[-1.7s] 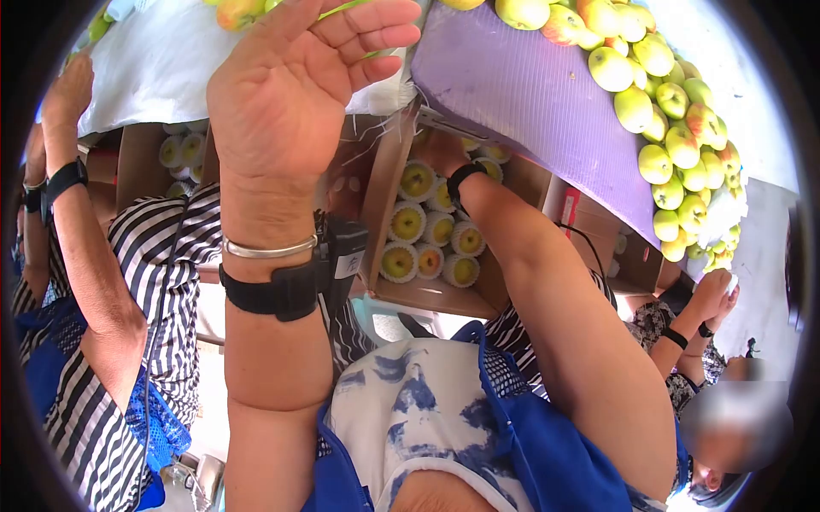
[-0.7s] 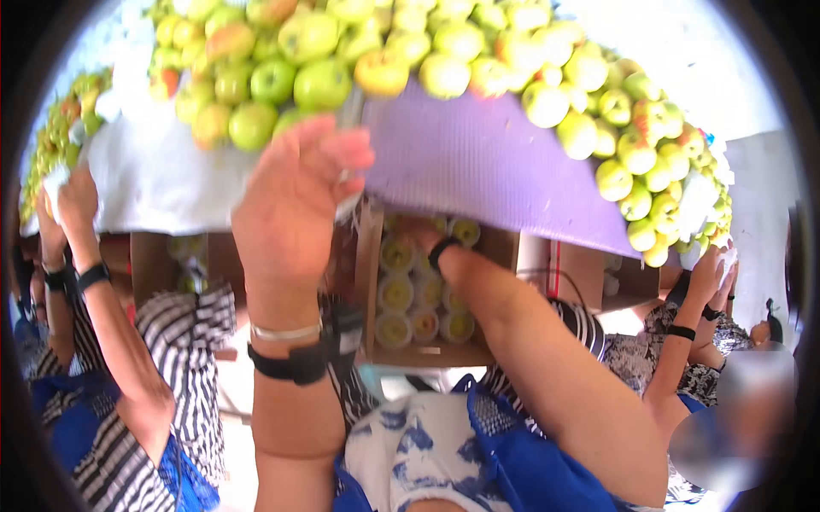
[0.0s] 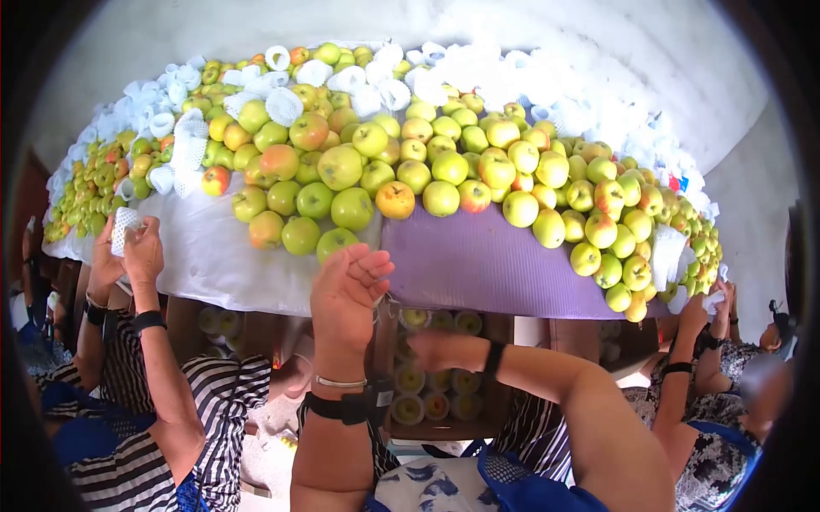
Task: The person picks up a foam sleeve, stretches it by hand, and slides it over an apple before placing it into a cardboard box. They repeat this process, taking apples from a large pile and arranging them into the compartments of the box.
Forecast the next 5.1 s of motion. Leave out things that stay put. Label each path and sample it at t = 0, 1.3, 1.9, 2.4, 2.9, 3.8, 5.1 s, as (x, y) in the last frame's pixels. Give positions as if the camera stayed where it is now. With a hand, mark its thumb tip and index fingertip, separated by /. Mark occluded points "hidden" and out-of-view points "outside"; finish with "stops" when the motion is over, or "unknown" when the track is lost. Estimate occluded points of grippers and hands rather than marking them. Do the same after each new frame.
white foam net sleeve: (427, 87) (270, 90) outside outside (542, 499) outside (422, 482)
left hand: (334, 253)/(362, 249) (338, 256)/(350, 257) outside/(486, 493) outside outside outside/(488, 502) (380, 359)/(394, 372)
right hand: (419, 360)/(417, 350) (274, 88)/(277, 87) (522, 500)/(535, 492) outside/(524, 508) (539, 457)/(561, 459) outside/(492, 465) (418, 501)/(430, 503)

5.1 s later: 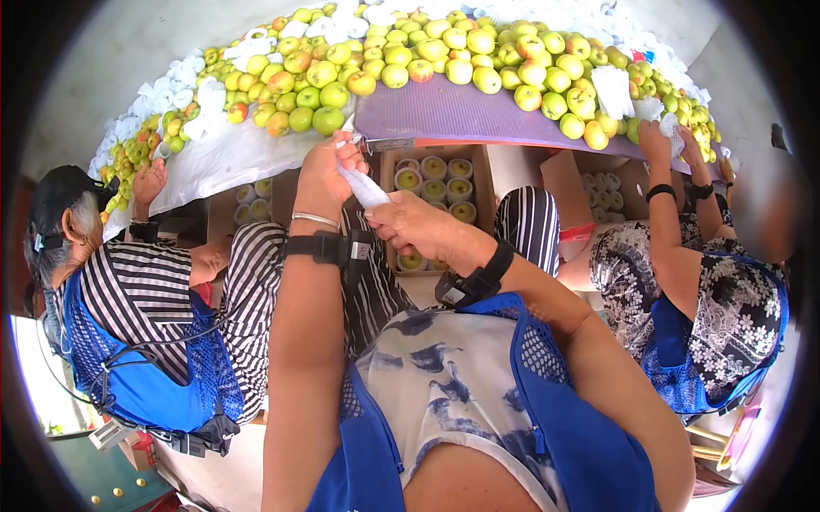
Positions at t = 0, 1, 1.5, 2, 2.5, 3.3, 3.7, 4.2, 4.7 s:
white foam net sleeve: (363, 187) (387, 202) (379, 194) (397, 176) (401, 175) (254, 57) (389, 90) (400, 89) (403, 88)
left hand: (339, 132)/(347, 136) (343, 143)/(356, 150) (306, 148)/(316, 168) (340, 139)/(369, 137) (374, 159)/(386, 152) (193, 74)/(210, 57) (364, 92)/(368, 87) (383, 90)/(384, 88) (384, 89)/(386, 85)
right hand: (366, 216)/(379, 224) (398, 227)/(410, 237) (405, 220)/(416, 229) (436, 220)/(441, 233) (440, 213)/(444, 227) (415, 143)/(408, 154) (455, 86)/(462, 78) (480, 83)/(496, 61) (480, 99)/(483, 77)

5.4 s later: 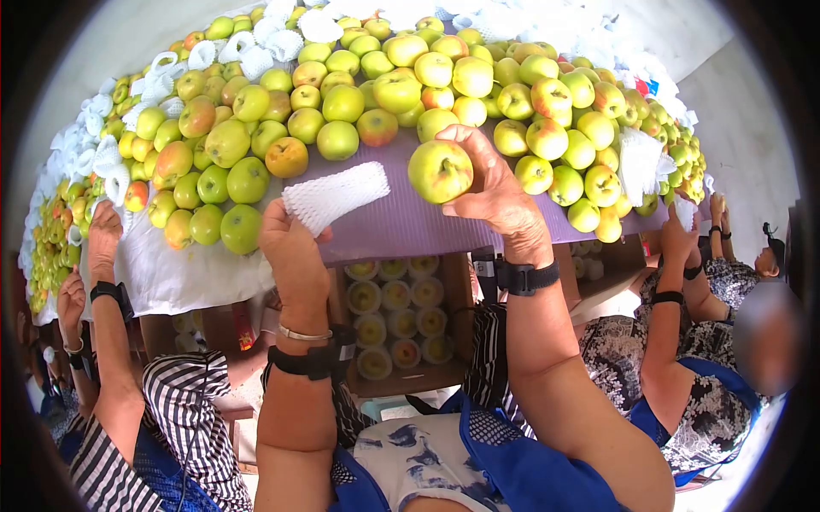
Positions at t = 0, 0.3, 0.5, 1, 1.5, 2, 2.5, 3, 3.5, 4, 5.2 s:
white foam net sleeve: (336, 196) (326, 196) (312, 205) (319, 194) (326, 186) (349, 193) (347, 185) (367, 175) (360, 184) (361, 178) (379, 196)
yellow-green apple with red blush: (439, 172) (425, 170) (411, 173) (375, 215) (376, 224) (382, 224) (382, 202) (386, 191) (358, 189) (358, 196) (368, 207)
left hand: (303, 198)/(305, 192) (299, 200)/(301, 192) (296, 200)/(295, 194) (319, 200)/(307, 201) (342, 200)/(331, 203) (346, 203)/(348, 193) (362, 218)/(361, 214) (368, 220)/(355, 194) (351, 208)/(326, 168) (352, 205)/(331, 171) (350, 201)/(360, 181)
right hand: (447, 211)/(440, 140) (474, 149)/(407, 149) (446, 148)/(388, 151) (390, 253)/(356, 188) (397, 240)/(354, 202) (389, 245)/(371, 215) (365, 230)/(387, 176) (364, 210)/(405, 168) (390, 176)/(397, 162) (393, 187)/(386, 176) (407, 171)/(415, 166)

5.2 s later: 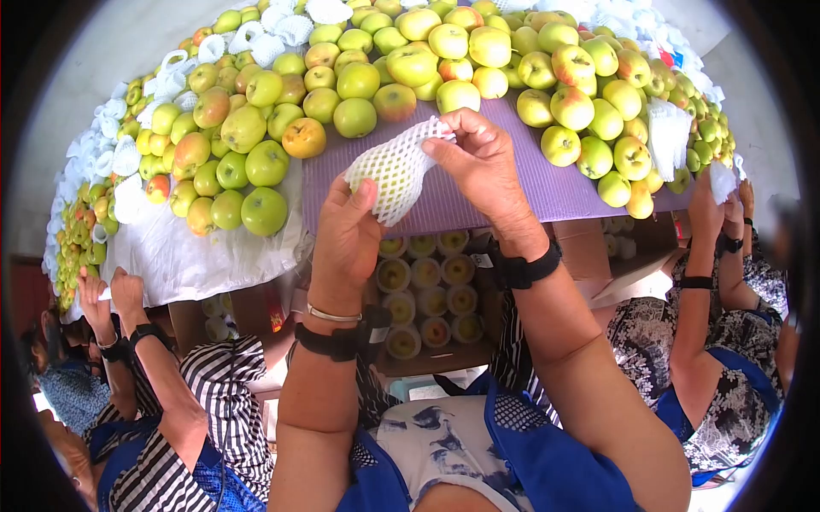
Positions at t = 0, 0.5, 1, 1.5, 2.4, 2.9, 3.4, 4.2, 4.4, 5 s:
white foam net sleeve: (395, 170) (405, 172) (374, 167) (358, 161) (400, 180) (410, 197) (375, 167) (350, 171) (364, 174) (366, 209)
yellow-green apple with red blush: (386, 182) (398, 185) (375, 180) (359, 160) (405, 177) (416, 196) (370, 157) (347, 153) (363, 162) (369, 201)
left hand: (365, 177)/(376, 156) (382, 185)/(374, 154) (363, 181)/(353, 154) (313, 177)/(351, 148) (363, 183)/(381, 151) (370, 201)/(382, 157) (328, 177)/(353, 141) (314, 185)/(329, 136) (316, 182)/(344, 141) (343, 186)/(355, 156)
right hand: (422, 142)/(431, 137) (414, 150)/(415, 140) (386, 184)/(378, 168) (360, 220)/(349, 206) (414, 146)/(416, 131) (430, 131)/(416, 146) (423, 142)/(406, 145) (407, 150)/(412, 135) (376, 205)/(390, 110) (362, 235)/(365, 144)

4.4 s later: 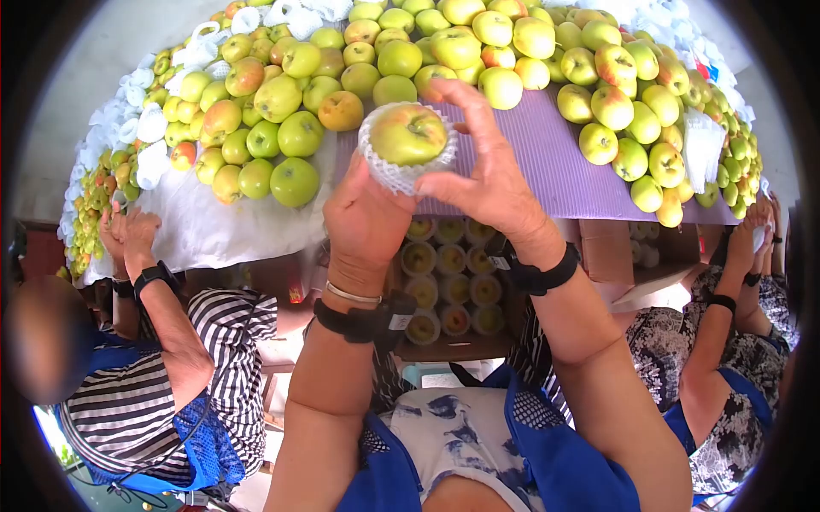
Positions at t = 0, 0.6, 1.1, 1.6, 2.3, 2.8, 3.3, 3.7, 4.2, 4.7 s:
white foam net sleeve: (407, 150) (406, 186) (452, 213) (443, 288) hidden hidden hidden hidden hidden hidden
yellow-green apple with red blush: (407, 137) (409, 177) (451, 210) (445, 284) hidden hidden hidden hidden hidden hidden
left hand: (357, 153)/(387, 115) (386, 159)/(399, 131) (288, 181)/(355, 160) (242, 213)/(303, 178) (234, 279)/(274, 207) (257, 289)/(284, 218) (272, 267)/(302, 222) (276, 247)/(312, 223) (269, 265)/(311, 235) (273, 210)/(306, 225)
right hand: (418, 183)/(439, 87) (400, 213)/(410, 120) (460, 240)/(457, 151) (436, 292)/(442, 263) (417, 211)/(420, 187) (403, 216)/(414, 194) (394, 217)/(399, 199) (408, 210)/(409, 199) (425, 212)/(430, 193) (419, 212)/(427, 198)

